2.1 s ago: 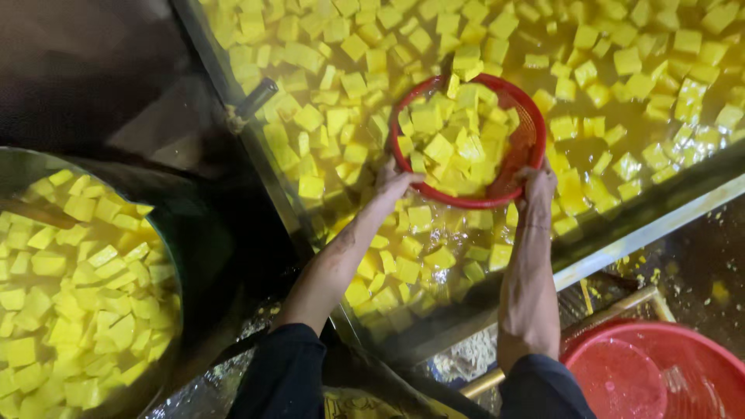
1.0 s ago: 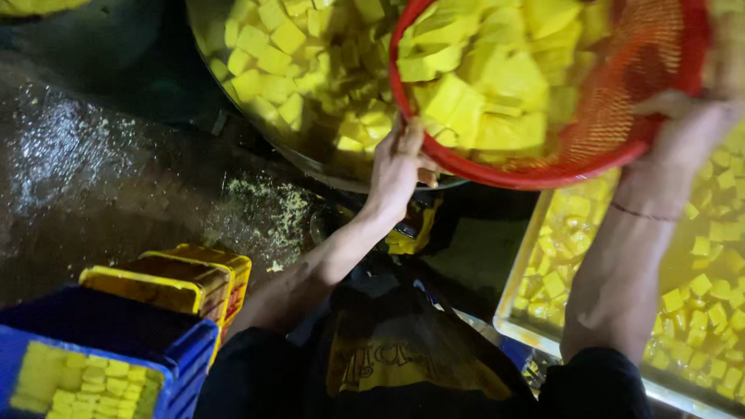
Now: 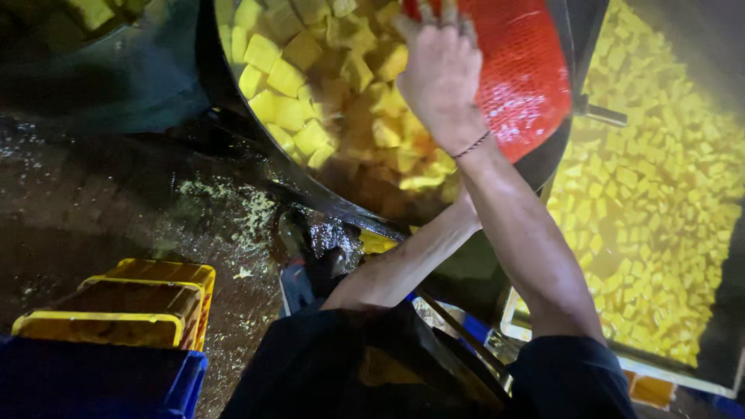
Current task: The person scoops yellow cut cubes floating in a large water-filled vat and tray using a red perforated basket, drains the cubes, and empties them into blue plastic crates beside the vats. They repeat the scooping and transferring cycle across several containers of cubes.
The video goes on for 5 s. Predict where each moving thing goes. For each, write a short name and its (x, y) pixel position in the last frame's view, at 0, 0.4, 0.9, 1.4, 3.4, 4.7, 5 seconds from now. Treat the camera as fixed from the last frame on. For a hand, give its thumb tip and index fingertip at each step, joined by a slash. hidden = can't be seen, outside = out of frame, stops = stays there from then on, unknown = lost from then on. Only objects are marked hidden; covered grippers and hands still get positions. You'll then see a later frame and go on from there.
red perforated plastic basket: (501, 64) (542, 166) (573, 242) (566, 232) hidden (581, 272) (558, 273)
left hand: (495, 151)/(513, 152) (510, 173)/(500, 139) (391, 127)/(397, 96) (384, 134)/(388, 107) (368, 268)/(361, 251) (487, 199)/(492, 167) (479, 200)/(489, 173)

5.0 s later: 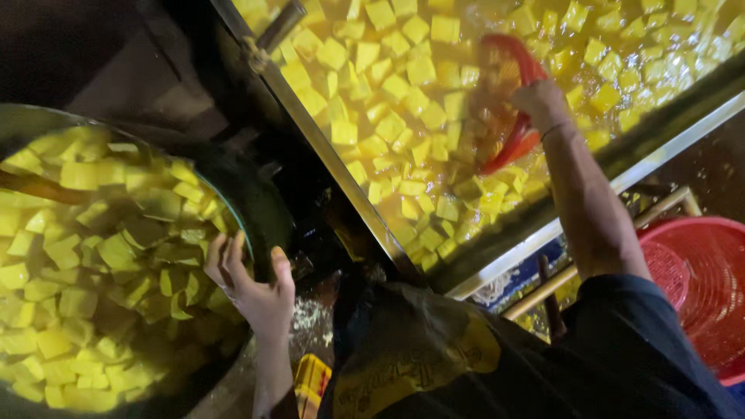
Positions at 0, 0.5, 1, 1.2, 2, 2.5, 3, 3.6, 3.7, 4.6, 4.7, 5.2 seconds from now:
red perforated plastic basket: (510, 102) (486, 100) (476, 82) (470, 76) (483, 68) (470, 70) (20, 231) outside outside outside outside outside
left hand: (273, 250)/(240, 234) (257, 257)/(222, 244) (275, 228)/(247, 222) (353, 174)/(333, 153) (446, 113)/(425, 91) (421, 157)/(398, 128) (96, 372)/(22, 345) outside outside outside outside outside
right hand: (510, 96)/(521, 100) (511, 72)/(520, 52) (501, 68)/(512, 40) (509, 71)/(522, 45) (533, 94)/(542, 58) (559, 97)/(572, 40) (201, 135)/(117, 83) outside outside unknown

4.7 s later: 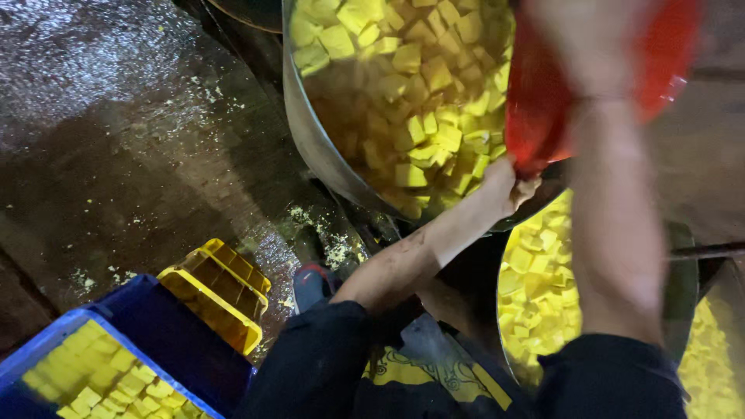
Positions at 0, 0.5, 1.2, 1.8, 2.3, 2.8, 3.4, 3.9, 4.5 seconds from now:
red perforated plastic basket: (588, 64) (647, 124) (653, 193) outside outside outside outside outside outside
left hand: (518, 142)/(524, 152) (431, 177)/(444, 161) (442, 114)/(449, 88) (469, 246)/(463, 224) (556, 403)/(589, 383) (512, 367)/(531, 331) (501, 365)/(524, 328) (542, 411)/(570, 374) outside/(585, 407)

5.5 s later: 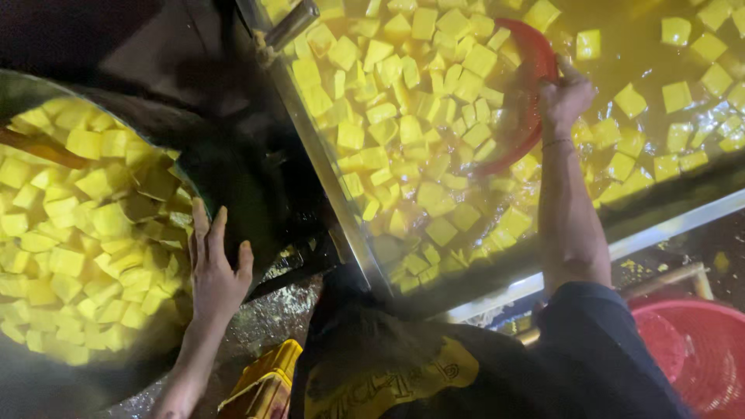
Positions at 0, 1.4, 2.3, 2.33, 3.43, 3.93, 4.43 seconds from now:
red perforated plastic basket: (512, 95) (516, 76) (76, 169) (23, 195) outside outside outside
left hand: (244, 245)/(221, 209) (467, 116)/(449, 95) (101, 321)/(73, 268) (54, 344)/(25, 292) outside outside outside
right hand: (545, 78)/(558, 48) (568, 114)/(587, 70) (252, 120)/(173, 18) (195, 131)/(100, 38) outside unknown

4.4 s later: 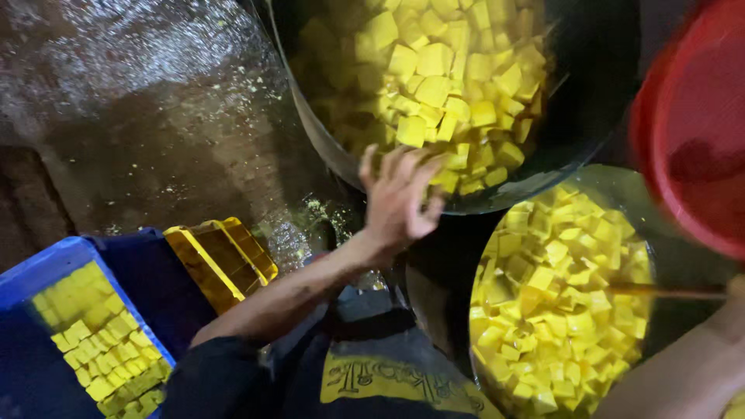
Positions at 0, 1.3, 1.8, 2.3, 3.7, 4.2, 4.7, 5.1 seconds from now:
red perforated plastic basket: (704, 134) outside outside outside outside outside outside outside
left hand: (442, 188)/(441, 156) (440, 215)/(435, 183) outside outside/(556, 383) outside outside outside outside
right hand: (732, 252)/outside outside outside outside outside outside outside outside

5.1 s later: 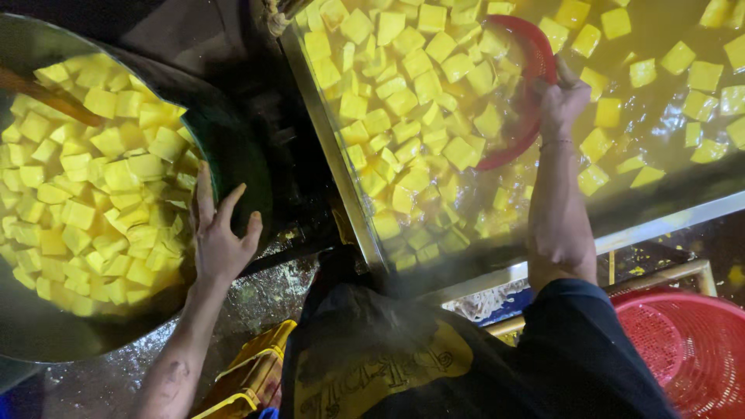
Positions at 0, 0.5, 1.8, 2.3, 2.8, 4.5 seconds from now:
red perforated plastic basket: (503, 91) (508, 89) (528, 78) (232, 45) outside outside
left hand: (254, 213)/(243, 186) (389, 166)/(374, 130) (462, 144)/(448, 101) (231, 205)/(179, 146) outside outside
right hand: (537, 79)/(555, 50) (554, 92)/(579, 68) (586, 134)/(614, 87) (410, 44)/outside outside outside

